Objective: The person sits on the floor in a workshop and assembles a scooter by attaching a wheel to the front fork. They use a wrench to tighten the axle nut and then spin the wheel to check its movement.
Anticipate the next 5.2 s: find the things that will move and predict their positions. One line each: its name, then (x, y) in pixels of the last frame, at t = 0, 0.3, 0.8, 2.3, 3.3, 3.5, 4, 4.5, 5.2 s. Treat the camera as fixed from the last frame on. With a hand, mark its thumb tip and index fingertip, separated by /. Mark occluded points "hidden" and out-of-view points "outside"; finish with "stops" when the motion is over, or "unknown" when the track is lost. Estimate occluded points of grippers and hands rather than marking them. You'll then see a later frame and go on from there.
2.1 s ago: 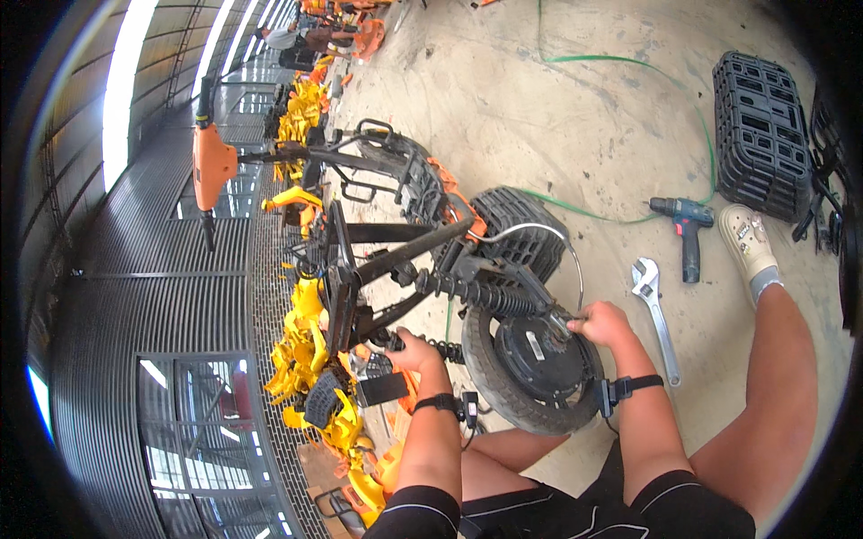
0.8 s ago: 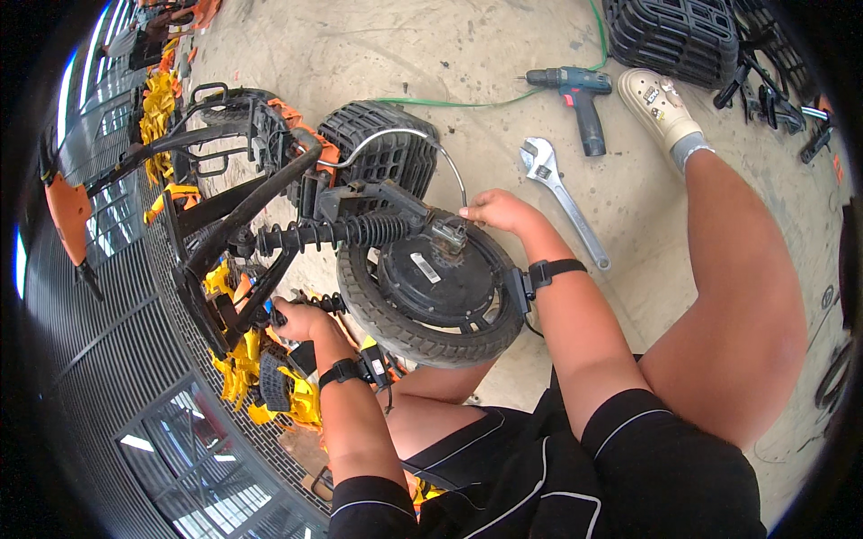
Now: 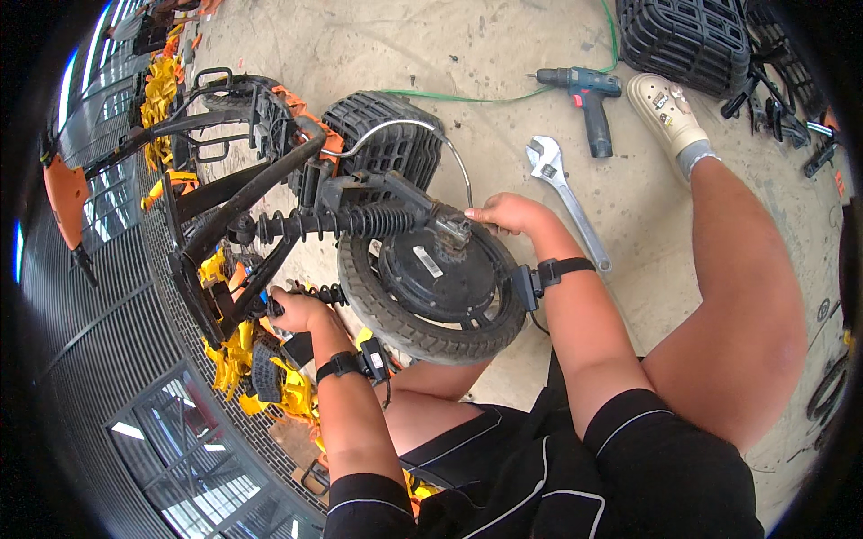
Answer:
small metal ring wrench: (467, 220) (476, 215) (478, 204) hidden hidden hidden hidden hidden (481, 194)
left hand: (270, 283)/(267, 302) (279, 275)/(275, 292) (296, 264)/(299, 275) (298, 259)/(299, 268) (297, 262)/(298, 272) (298, 262)/(298, 273) (294, 263)/(295, 275) (297, 265)/(298, 279) (290, 276)/(295, 289)
right hand: (464, 214)/(491, 232) (475, 205)/(498, 229) (481, 198)/(504, 204) (517, 178)/(522, 193) (513, 165)/(517, 170) (518, 161)/(519, 161) (517, 161)/(519, 163) (514, 169)/(516, 171) (485, 184)/(492, 182)

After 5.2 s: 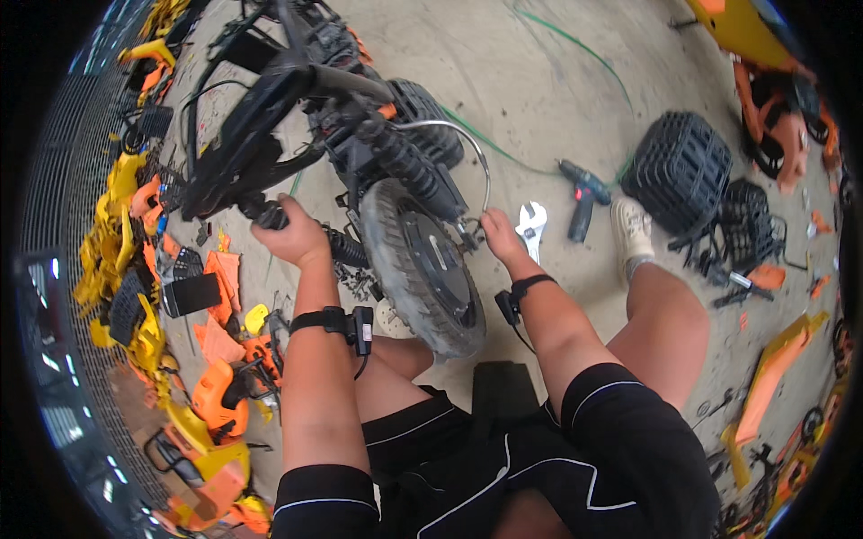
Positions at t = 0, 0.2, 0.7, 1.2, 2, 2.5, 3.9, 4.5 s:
small metal ring wrench: (473, 222) (473, 220) (461, 228) (465, 229) (476, 227) hidden (652, 183) (494, 262)
left hand: (285, 191)/(272, 210) (276, 188)/(264, 206) (261, 193)/(242, 209) (262, 189)/(242, 207) (287, 179)/(273, 199) (297, 174)/(283, 192) (307, 171)/(296, 181) (310, 174)/(299, 174)
right hand: (485, 216)/(486, 218) (481, 214)/(481, 213) (474, 226)/(471, 229) (479, 223)/(472, 238) (484, 225)/(483, 235) (494, 221)/(493, 242) (640, 190)/(618, 178) (491, 294)/(476, 286)

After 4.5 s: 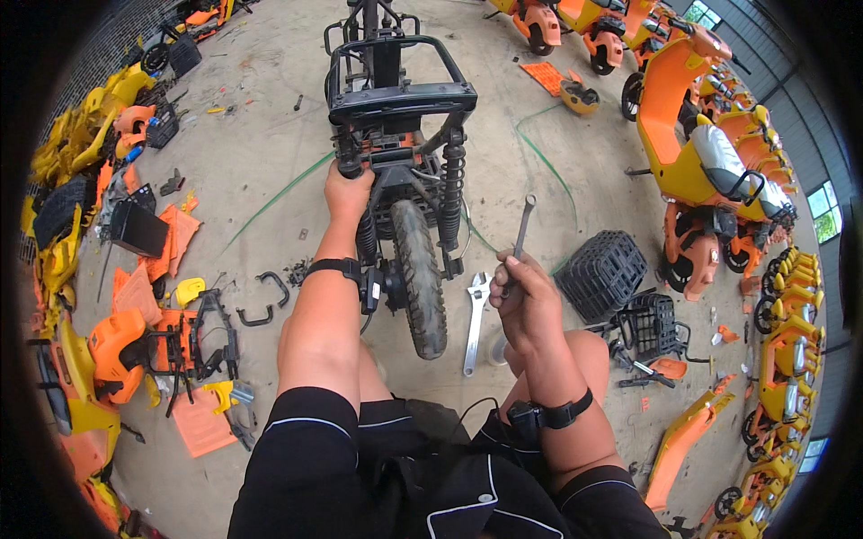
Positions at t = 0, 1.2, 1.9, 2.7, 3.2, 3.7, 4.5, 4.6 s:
small metal ring wrench: (520, 240) (398, 258) (359, 293) (377, 276) (377, 275) hidden hidden hidden
left hand: (368, 167)/(354, 164) (390, 221)/(404, 223) (363, 294)/(360, 290) (377, 278)/(374, 269) (373, 279)/(374, 271) (370, 289)/(374, 276) stops
right hand: (515, 258)/(501, 257) (405, 253)/(389, 266) (421, 281)/(434, 246) (424, 286)/(440, 234) (421, 285)/(439, 235) (417, 287)/(437, 238) (413, 281)/(433, 234) (415, 279)/(435, 233)

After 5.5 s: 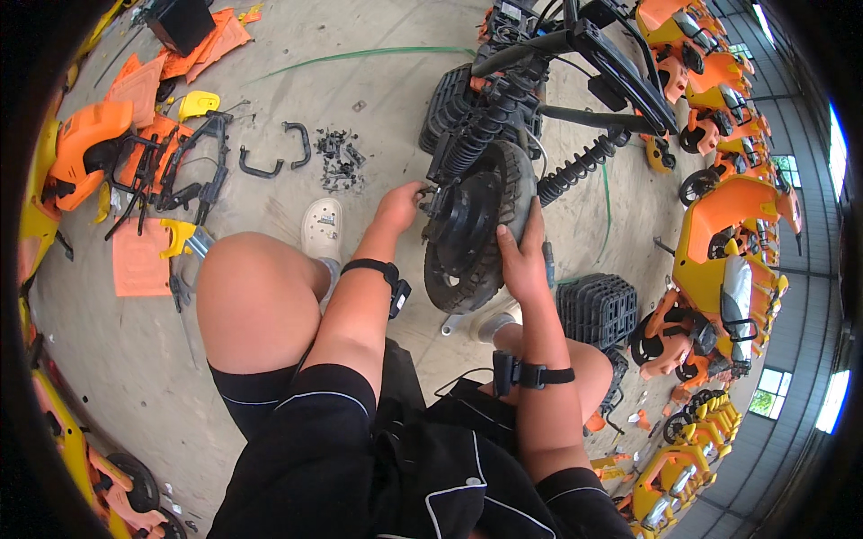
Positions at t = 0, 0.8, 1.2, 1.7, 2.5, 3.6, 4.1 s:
left hand: (417, 194)/(423, 187) (413, 199)/(420, 191) (413, 194)/(421, 184) (417, 195)/(425, 184) (424, 192)/(430, 184) (424, 204)/(427, 206) (424, 200)/(429, 196)

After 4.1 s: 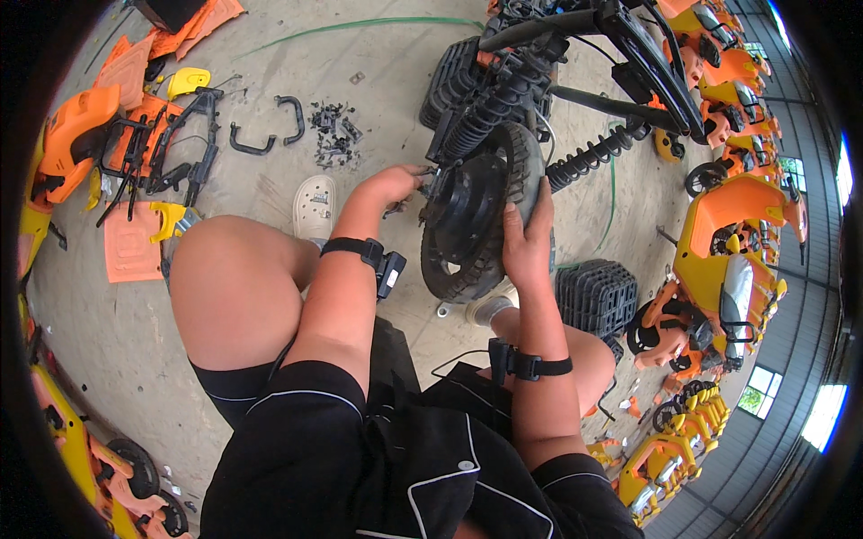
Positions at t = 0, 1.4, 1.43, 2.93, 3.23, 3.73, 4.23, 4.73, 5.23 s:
small metal ring wrench: (421, 172) (409, 169) (410, 168) (420, 173) (408, 161) (418, 169) (426, 173) (431, 171) (417, 185)
left hand: (423, 180)/(428, 175) (414, 172)/(417, 164) (412, 171)/(415, 163) (416, 176)/(414, 175) (404, 165)/(403, 168) (406, 184)/(405, 181) (421, 185)/(410, 181) (424, 188)/(414, 185) (413, 202)/(406, 195)

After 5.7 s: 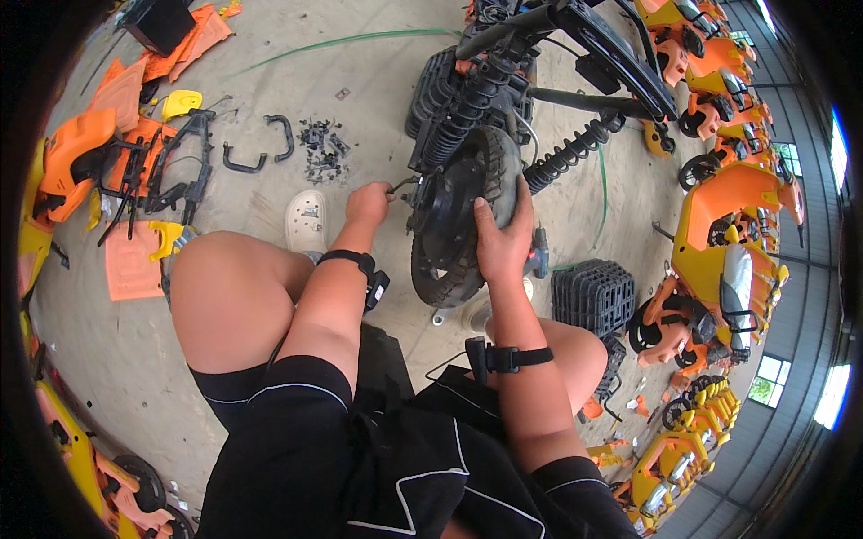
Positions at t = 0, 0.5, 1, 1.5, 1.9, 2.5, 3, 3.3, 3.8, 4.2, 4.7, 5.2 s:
small metal ring wrench: (398, 186) (386, 180) (400, 180) (411, 180) (403, 189) (366, 167) (406, 179) (411, 180) (410, 184) (410, 187) (400, 194) (402, 192)
left hand: (393, 196)/(388, 195) (377, 188)/(373, 187) (392, 190)/(384, 192) (407, 189)/(395, 190) (397, 204)/(388, 210) (368, 181)/(364, 182) (385, 187)/(385, 184) (394, 184)/(391, 184) (417, 165)/(402, 173) (405, 196)/(390, 202) (393, 212)/(389, 212) (395, 205)/(394, 203)

